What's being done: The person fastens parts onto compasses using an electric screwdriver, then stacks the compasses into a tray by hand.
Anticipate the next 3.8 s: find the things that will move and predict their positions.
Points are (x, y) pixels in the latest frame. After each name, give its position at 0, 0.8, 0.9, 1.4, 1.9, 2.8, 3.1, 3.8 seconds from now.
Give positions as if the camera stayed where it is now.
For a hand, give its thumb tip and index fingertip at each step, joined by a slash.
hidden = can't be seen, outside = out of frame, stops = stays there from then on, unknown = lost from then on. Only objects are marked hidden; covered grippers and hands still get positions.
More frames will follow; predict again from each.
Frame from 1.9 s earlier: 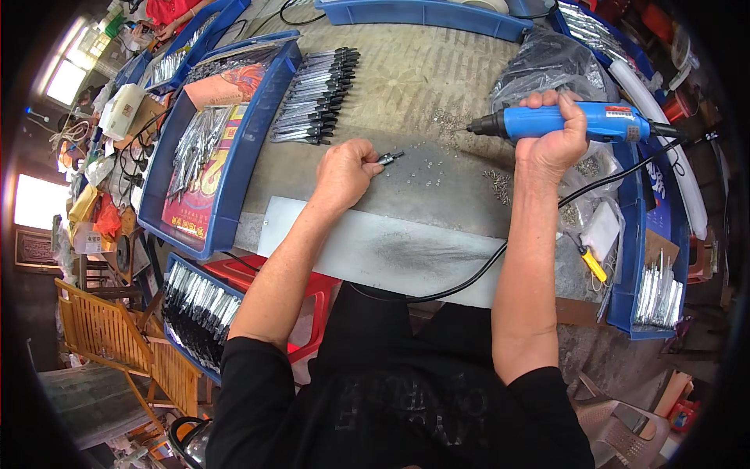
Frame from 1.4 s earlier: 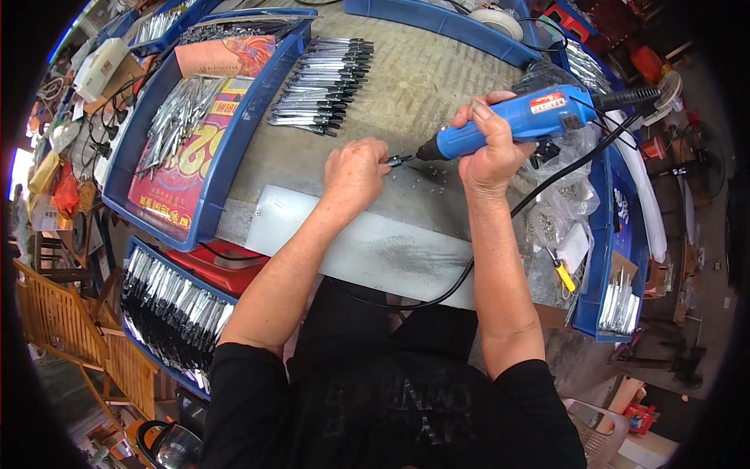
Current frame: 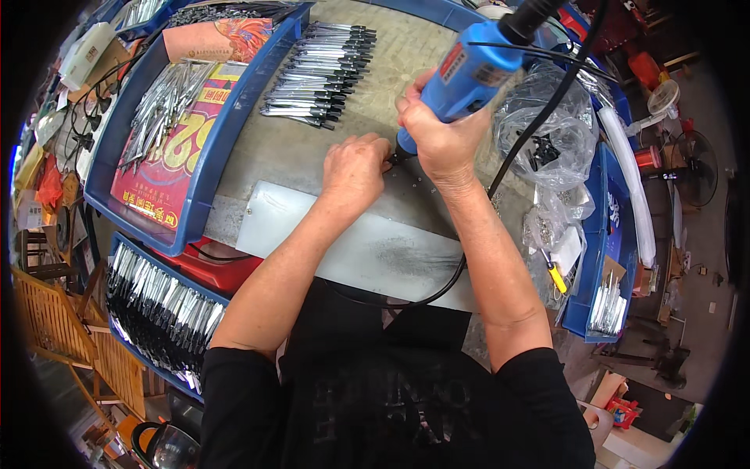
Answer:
blue electric screwdriver: (466, 76) (544, 153) (545, 155) (542, 156) (549, 162) (522, 139) (508, 126) (491, 104)
silver compass with black head: (387, 161) (399, 179) (400, 180) (403, 178) (405, 177) (400, 174) stops
right hand: (408, 95)/(420, 80) (499, 137)/(516, 116) (499, 141)/(514, 119) (498, 139)/(509, 121) (507, 145)/(517, 127) (483, 122)/(494, 106) (463, 117)/(476, 100) (437, 102)/(451, 90)

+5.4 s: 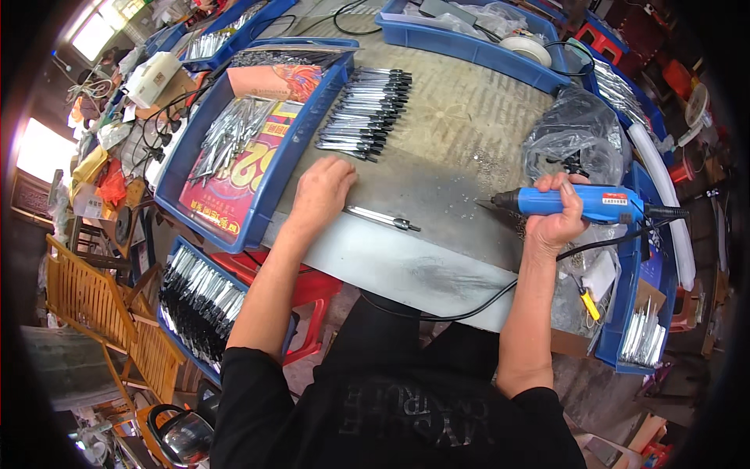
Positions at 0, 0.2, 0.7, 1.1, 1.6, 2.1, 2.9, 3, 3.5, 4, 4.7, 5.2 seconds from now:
blue electric screwdriver: (574, 202) (575, 204) (572, 199) (574, 199) (576, 199) (575, 199) (559, 187) (555, 177) (525, 144) (514, 139) (514, 134) (568, 178)
silver compass with black head: (347, 152) (347, 152) (359, 150) (412, 183) (419, 183) (440, 180) (440, 181) (438, 180) (435, 180) (435, 181) (435, 181) (446, 207)
left hand: (359, 188)/(357, 184) (348, 155)/(347, 145) (351, 149)/(351, 144) (392, 185)/(395, 178) (405, 188)/(405, 178) (423, 185)/(421, 176) (428, 186)/(422, 183) (427, 187)/(422, 183) (431, 188)/(426, 185) (432, 189)/(427, 186) (430, 185)/(427, 184) (436, 211)/(432, 206)
right hand: (568, 182)/(573, 174) (567, 183)/(572, 175) (565, 178)/(570, 171) (564, 179)/(574, 171) (565, 179)/(575, 170) (566, 180)/(575, 170) (544, 166)/(550, 157) (534, 159)/(542, 149) (490, 134)/(501, 123) (479, 132)/(493, 122) (464, 134)/(484, 111) (531, 161)/(544, 148)

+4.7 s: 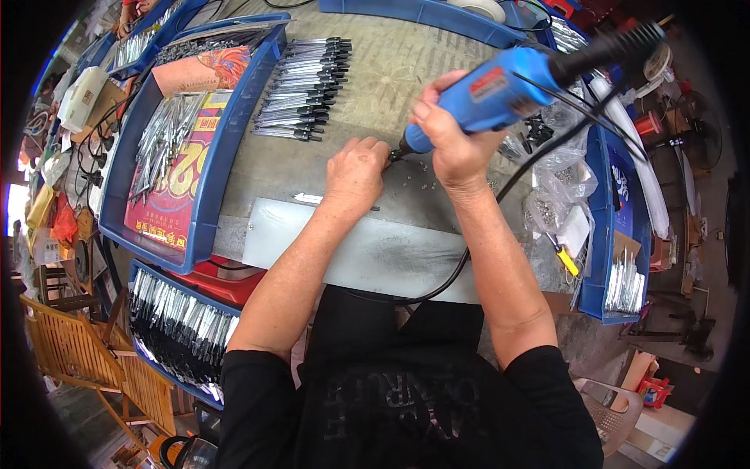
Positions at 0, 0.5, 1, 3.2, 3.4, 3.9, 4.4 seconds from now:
blue electric screwdriver: (480, 98) (544, 143) (537, 147) (507, 132) (506, 130) (462, 87) (512, 135)
silver compass with black head: (391, 157) (398, 182) (399, 181) hidden (402, 176) (404, 179) (398, 172)
left hand: (385, 160)/(381, 159) (395, 187)/(390, 182) (392, 187)/(387, 184) unknown
right hand: (421, 103)/(442, 75) (501, 127)/(514, 112) (498, 131)/(508, 117) (462, 124)/(475, 109) (460, 124)/(472, 109) (415, 101)/(424, 92) (449, 129)/(471, 104)

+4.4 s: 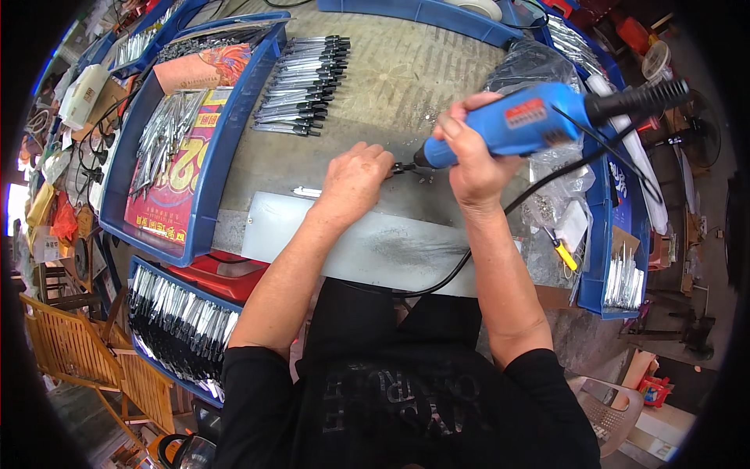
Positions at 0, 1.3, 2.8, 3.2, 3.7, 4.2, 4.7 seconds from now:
blue electric screwdriver: (506, 127) (552, 167) stops
silver compass with black head: (396, 169) (347, 192) stops
silver compass with black head: (286, 129) (294, 136) (381, 158) (375, 159) (381, 140) stops
left hand: (386, 173)/(382, 170) (291, 140)/(289, 130) (360, 163)/(361, 156) (359, 163)/(358, 155) (370, 145)/(366, 137) stops
right hand: (444, 121)/(466, 97) (542, 148)/(546, 137) stops

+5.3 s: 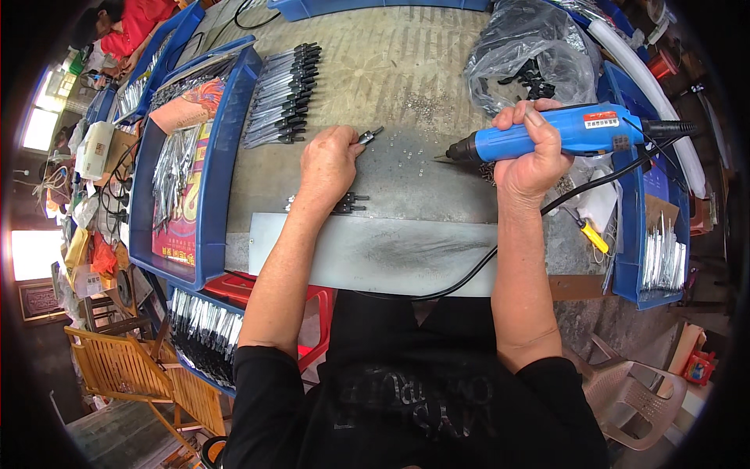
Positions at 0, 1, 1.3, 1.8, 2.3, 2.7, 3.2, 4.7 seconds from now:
blue electric screwdriver: (553, 132) (549, 136) (549, 132) (550, 131) (549, 132) (549, 130) (550, 131) (444, 61)
left hand: (358, 144)/(350, 140) (359, 149)/(349, 145) (353, 141)/(346, 138) (361, 139)/(351, 136) (358, 143)/(351, 138) (358, 142)/(350, 135) (359, 142)/(351, 135) (375, 144)/(367, 142)
right hand: (532, 112)/(538, 101) (528, 115)/(533, 107) (529, 112)/(534, 104) (528, 110)/(534, 102) (528, 111)/(532, 103) (528, 111)/(532, 103) (529, 111)/(532, 102) (393, 63)/(410, 49)

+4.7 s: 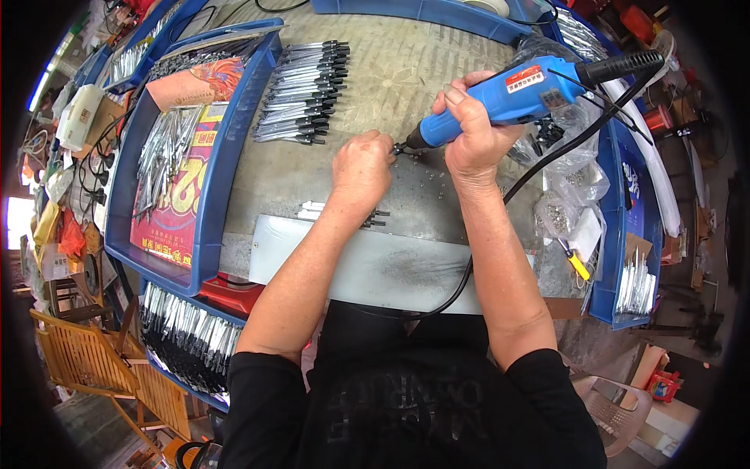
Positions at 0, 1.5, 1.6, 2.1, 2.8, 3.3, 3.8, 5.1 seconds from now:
blue electric screwdriver: (499, 101) (440, 65) (437, 59) (528, 116) (507, 112) (491, 109) (482, 103) (501, 114)
silver compass with black head: (395, 150) (394, 156) (394, 153) (390, 151) (396, 165) stops
left hand: (391, 157)/(384, 154) (390, 159)/(389, 156) (388, 157)/(387, 154) (383, 157)/(375, 153) (390, 170)/(385, 167) stops
right hand: (454, 91)/(467, 79) (391, 86)/(403, 71) (388, 85)/(397, 70) (471, 104)/(490, 83) unknown

